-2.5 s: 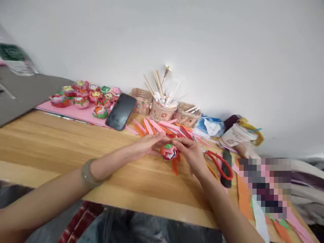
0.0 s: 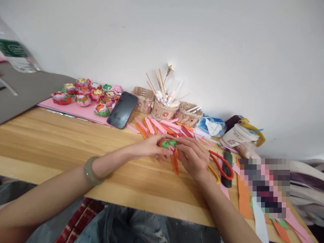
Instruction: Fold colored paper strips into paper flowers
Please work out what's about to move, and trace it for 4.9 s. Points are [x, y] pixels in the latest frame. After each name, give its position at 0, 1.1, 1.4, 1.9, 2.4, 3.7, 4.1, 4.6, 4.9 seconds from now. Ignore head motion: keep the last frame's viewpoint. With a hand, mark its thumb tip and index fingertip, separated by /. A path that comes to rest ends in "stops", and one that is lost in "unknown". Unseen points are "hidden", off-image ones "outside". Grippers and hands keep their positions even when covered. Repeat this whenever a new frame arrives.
multicolored folded paper flower: [169, 145] [166, 139] [165, 140] [167, 137] [170, 148] [168, 156] [167, 156] [169, 152] [167, 140]
left hand: [174, 153]/[176, 140] [172, 148]/[171, 132] [174, 149]/[170, 134] [174, 142]/[167, 131] [167, 131]/[174, 146] [171, 147]/[170, 145] [168, 147]/[166, 145] [175, 152]/[177, 147] [172, 149]/[170, 136]
right hand: [179, 149]/[173, 149] [170, 144]/[173, 151] [170, 144]/[173, 152] [169, 147]/[176, 153] [176, 141]/[173, 139] [170, 146]/[173, 147] [171, 146]/[170, 148] [177, 147]/[172, 148] [171, 141]/[170, 148]

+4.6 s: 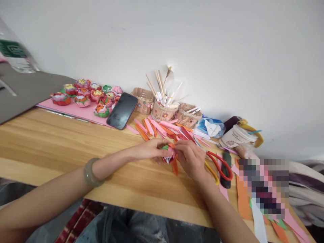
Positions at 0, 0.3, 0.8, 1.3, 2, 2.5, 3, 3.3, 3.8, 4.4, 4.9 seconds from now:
multicolored folded paper flower: [168, 153] [167, 140] [166, 141] [165, 141] [163, 153] [166, 151] [167, 157] [167, 157] [166, 157] [165, 153] [166, 140]
left hand: [175, 153]/[176, 148] [172, 150]/[170, 137] [171, 150]/[166, 138] [172, 151]/[166, 136] [170, 138]/[168, 145] [171, 138]/[170, 144] [171, 148]/[168, 148] [172, 147]/[167, 146] [170, 149]/[164, 146] [167, 147]/[170, 143] [170, 152]/[169, 136]
right hand: [177, 148]/[172, 149] [171, 142]/[170, 149] [167, 147]/[169, 152] [167, 146]/[167, 151] [171, 143]/[169, 144] [174, 142]/[175, 146] [170, 145]/[172, 149] [170, 147]/[172, 147] [169, 149]/[173, 149] [174, 150]/[172, 154] [172, 142]/[171, 149]

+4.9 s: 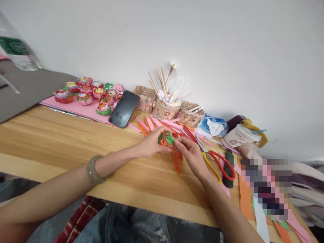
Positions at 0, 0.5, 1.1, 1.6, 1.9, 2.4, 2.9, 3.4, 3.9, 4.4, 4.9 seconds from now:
multicolored folded paper flower: [168, 139] [168, 139] [167, 139] [170, 148] [171, 148] [170, 146] [166, 143] [171, 144] [171, 136] stops
left hand: [173, 150]/[172, 134] [175, 150]/[169, 135] [162, 124]/[177, 140] [165, 129]/[181, 145] [164, 130]/[180, 144] [165, 129]/[178, 138] [164, 127]/[175, 133] [171, 136]/[174, 137] [174, 142]/[175, 129] [174, 139]/[175, 132] [175, 145]/[177, 134]
right hand: [174, 141]/[173, 148] [172, 142]/[175, 152] [169, 153]/[178, 127] [158, 155]/[165, 141] [166, 147]/[166, 147] [192, 139]/[179, 132] [172, 143]/[170, 137] [180, 138]/[178, 140] [177, 140]/[173, 136] [177, 141]/[175, 143] [175, 144]/[174, 146]

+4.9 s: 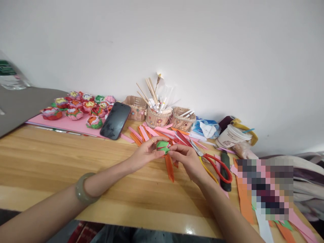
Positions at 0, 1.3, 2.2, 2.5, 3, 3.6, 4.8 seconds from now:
left hand: [167, 153]/[169, 142] [168, 158]/[170, 147] [168, 156]/[167, 143] [168, 157]/[167, 144] [167, 159]/[167, 145] [168, 162]/[168, 148] [168, 162]/[169, 149]
right hand: [167, 152]/[167, 154] [166, 155]/[169, 159] [168, 151]/[168, 155] [167, 152]/[168, 156] [168, 154]/[170, 157] [170, 156]/[170, 158] [165, 159]/[169, 162]

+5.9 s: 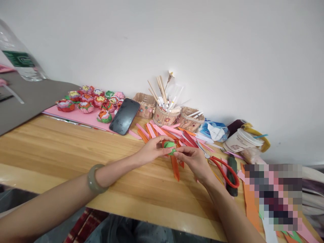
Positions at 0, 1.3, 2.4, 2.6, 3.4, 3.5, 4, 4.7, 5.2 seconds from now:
left hand: [175, 151]/[174, 143] [174, 147]/[173, 140] [174, 146]/[173, 136] [172, 144]/[174, 136] [174, 144]/[175, 136] [174, 145]/[175, 137] [176, 151]/[175, 142] [175, 149]/[172, 138] [175, 151]/[173, 141]
right hand: [172, 153]/[171, 155] [179, 148]/[177, 152] [176, 149]/[176, 150] [176, 150]/[177, 150] [174, 152]/[175, 151] [174, 152]/[174, 153] [177, 152]/[173, 152] [179, 149]/[173, 149] [174, 152]/[174, 154]

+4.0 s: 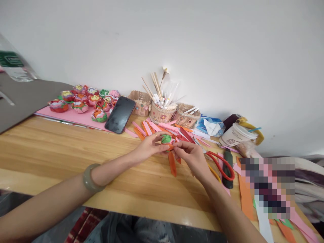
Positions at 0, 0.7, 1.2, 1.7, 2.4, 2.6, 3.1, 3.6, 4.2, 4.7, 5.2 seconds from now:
left hand: [171, 147]/[171, 139] [170, 145]/[167, 134] [171, 147]/[169, 138] [172, 150]/[170, 141] [172, 149]/[169, 139] [172, 148]/[168, 140] [171, 147]/[168, 138] [170, 144]/[166, 139] [171, 143]/[164, 138] [167, 137]/[166, 139] [168, 142]/[169, 139]
right hand: [173, 148]/[169, 148] [174, 145]/[169, 145] [170, 148]/[170, 151] [168, 152]/[172, 155] [167, 153]/[170, 154] [171, 149]/[169, 152] [169, 150]/[169, 152] [176, 141]/[173, 147] [172, 149]/[170, 150] [177, 148]/[171, 142] [170, 148]/[173, 148]

